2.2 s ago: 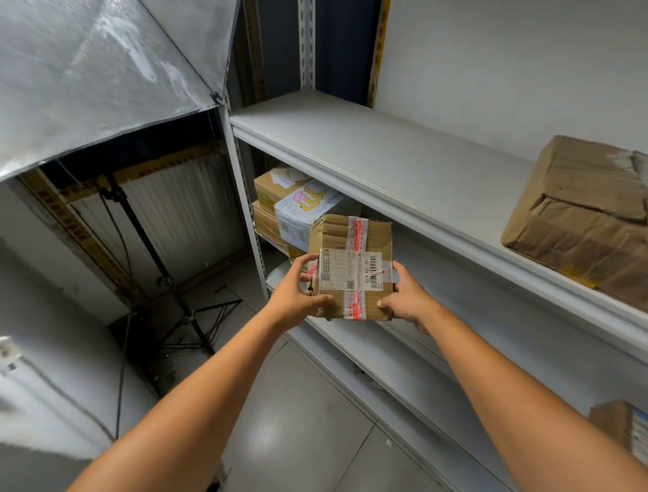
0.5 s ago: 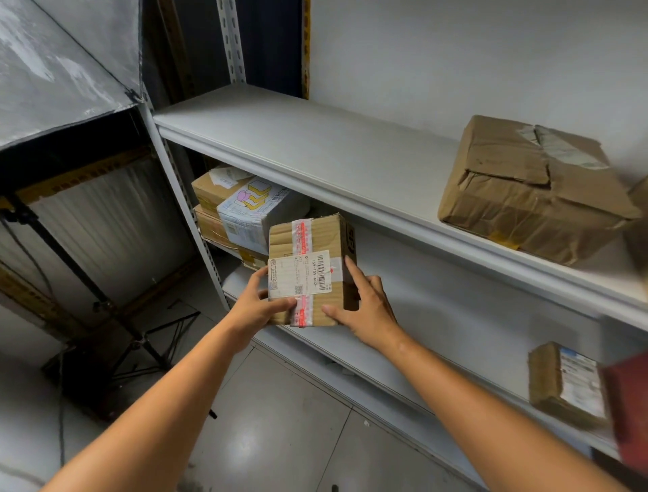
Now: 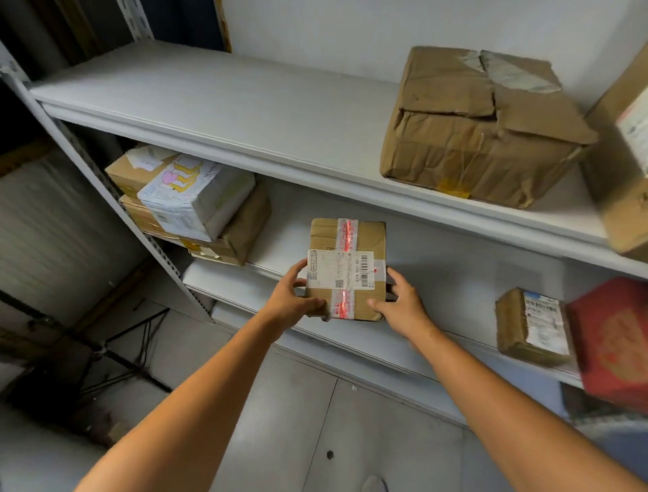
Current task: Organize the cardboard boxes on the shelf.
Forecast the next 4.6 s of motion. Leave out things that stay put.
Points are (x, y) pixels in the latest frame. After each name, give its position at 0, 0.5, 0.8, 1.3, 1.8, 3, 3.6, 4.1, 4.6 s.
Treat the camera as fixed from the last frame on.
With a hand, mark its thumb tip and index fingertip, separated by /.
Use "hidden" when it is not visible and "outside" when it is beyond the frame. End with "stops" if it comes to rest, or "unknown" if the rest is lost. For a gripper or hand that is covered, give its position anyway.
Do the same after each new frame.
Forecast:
small cardboard box with red and white tape: (346, 269) (391, 276) (397, 273) (398, 273) (404, 265) stops
white box with yellow toast picture: (194, 193) (194, 193) (194, 193) (194, 193) (194, 193) (197, 194) (208, 214) (225, 255) (224, 254)
left hand: (321, 306)/(311, 262) (375, 301)/(364, 269) (387, 284)/(372, 259) (357, 278)/(348, 262) (241, 283)/(230, 270) (161, 195)/(146, 187) (181, 230)/(165, 225) (219, 295)/(195, 269) (210, 303)/(185, 271)
right hand: (369, 304)/(383, 269) (409, 303)/(426, 278) (414, 291)/(431, 273) (407, 279)/(411, 258) (311, 262)/(313, 244) (189, 190)/(213, 174) (217, 223)/(228, 194) (255, 277)/(262, 233) (250, 286)/(257, 235)

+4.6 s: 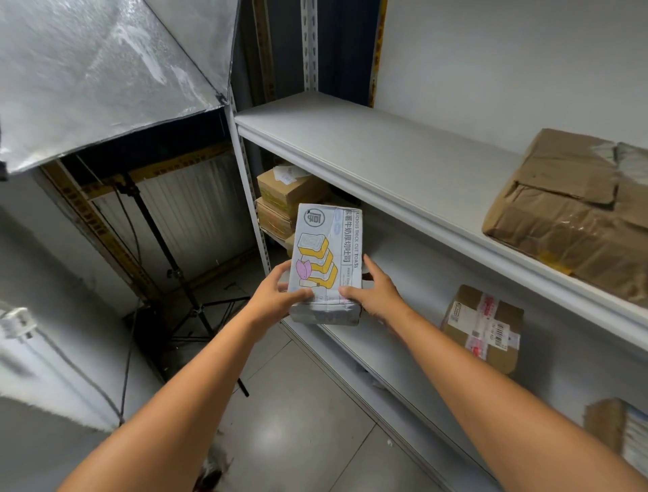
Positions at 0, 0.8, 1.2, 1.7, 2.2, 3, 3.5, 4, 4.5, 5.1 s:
white box with yellow toast picture: (326, 262) (328, 247) (326, 247) (317, 248) (312, 248) (336, 260) (350, 262) (363, 279) (440, 300) (487, 327)
left hand: (312, 294)/(300, 264) (316, 290)/(299, 248) (315, 284)/(293, 244) (299, 283)/(285, 249) (290, 282)/(283, 250) (316, 296)/(307, 263) (328, 295)/(323, 263) (339, 304)/(333, 270) (421, 320)/(415, 281) (477, 337)/(465, 304)
right hand: (344, 291)/(360, 254) (354, 290)/(364, 248) (348, 287)/(362, 245) (326, 283)/(355, 236) (317, 283)/(344, 233) (352, 291)/(373, 260) (360, 291)/(386, 260) (374, 308)/(396, 282) (457, 331)/(487, 308) (512, 351)/(536, 333)

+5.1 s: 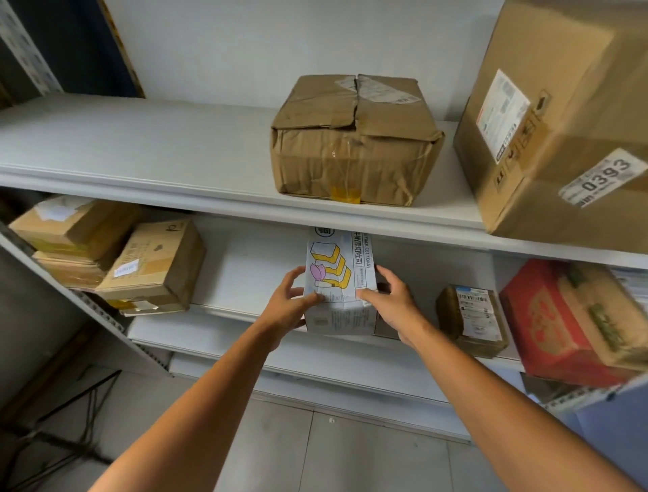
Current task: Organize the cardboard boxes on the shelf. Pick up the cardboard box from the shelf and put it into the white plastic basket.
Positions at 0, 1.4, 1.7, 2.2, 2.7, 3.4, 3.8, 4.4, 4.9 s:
cardboard box with printed heart: (154, 266) (154, 266) (142, 261) (148, 261) (142, 274) outside outside hidden hidden
left hand: (325, 295)/(308, 268) (111, 301)/(96, 294) (109, 280)/(95, 276) (122, 283)/(111, 275) (116, 302)/(97, 284) (3, 445)/outside outside unknown
right hand: (358, 292)/(372, 265) (163, 282)/(178, 267) (152, 266)/(180, 251) (150, 275)/(184, 252) (153, 290)/(182, 259) (52, 388)/(58, 322) outside outside unknown

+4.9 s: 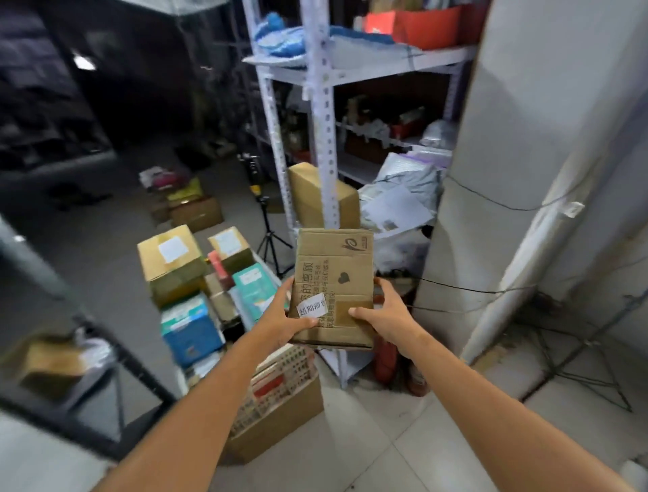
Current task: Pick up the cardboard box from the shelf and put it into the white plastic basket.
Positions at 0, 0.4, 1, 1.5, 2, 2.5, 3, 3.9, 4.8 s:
cardboard box with printed heart: (333, 287) (219, 279) (175, 238) (152, 213) (144, 215) (139, 215) (146, 214) hidden hidden
left hand: (316, 323)/(297, 280) (215, 319)/(192, 282) (178, 270)/(153, 250) (156, 241)/(128, 231) (150, 234)/(129, 230) (140, 229)/(132, 220) (229, 220)/(229, 213) (526, 265)/(528, 258) outside
right hand: (348, 309)/(369, 279) (245, 296)/(262, 268) (201, 252)/(211, 234) (174, 223)/(179, 208) (169, 220)/(174, 211) (180, 213)/(188, 207) (279, 216)/(288, 209) (597, 303)/(613, 305) outside

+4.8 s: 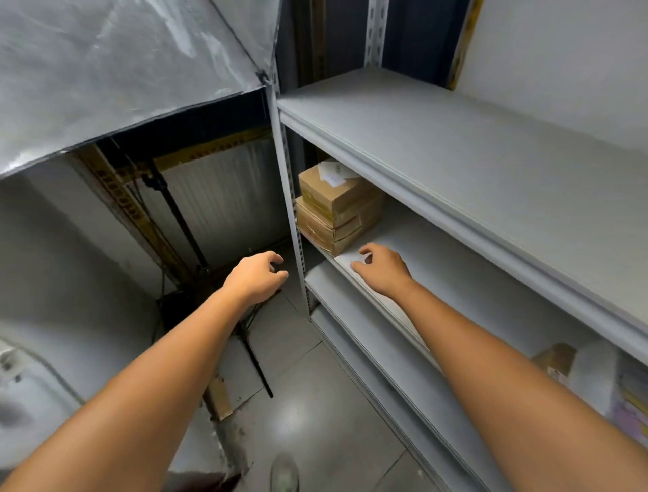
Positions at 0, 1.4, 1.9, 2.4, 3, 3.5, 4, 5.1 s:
cardboard box with diagonal shipping label: (337, 189) (329, 197) (323, 201) (315, 213) (253, 281) (219, 480) outside hidden
left hand: (287, 271)/(280, 258) (317, 201)/(308, 188) (310, 207)/(303, 193) (302, 232)/(291, 208) (253, 315)/(218, 274) outside/(156, 444) outside unknown
right hand: (352, 262)/(360, 253) (348, 203)/(354, 192) (338, 210)/(361, 197) (330, 226)/(351, 207) (279, 277)/(286, 250) (265, 440)/(269, 377) outside unknown

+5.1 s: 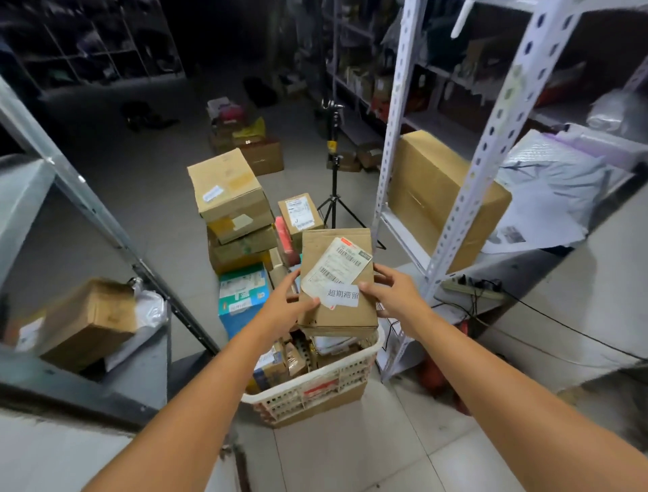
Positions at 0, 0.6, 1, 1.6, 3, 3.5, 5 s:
cardboard box with diagonal shipping label: (338, 280) (330, 243) (331, 248) (326, 250) (372, 268) hidden hidden
left hand: (318, 300)/(300, 268) (319, 268)/(300, 252) (320, 272)/(303, 256) (314, 275)/(300, 259) (593, 300)/(585, 282) outside outside
right hand: (359, 284)/(368, 263) (346, 249)/(346, 236) (348, 257)/(348, 246) (348, 260)/(348, 248) outside outside outside

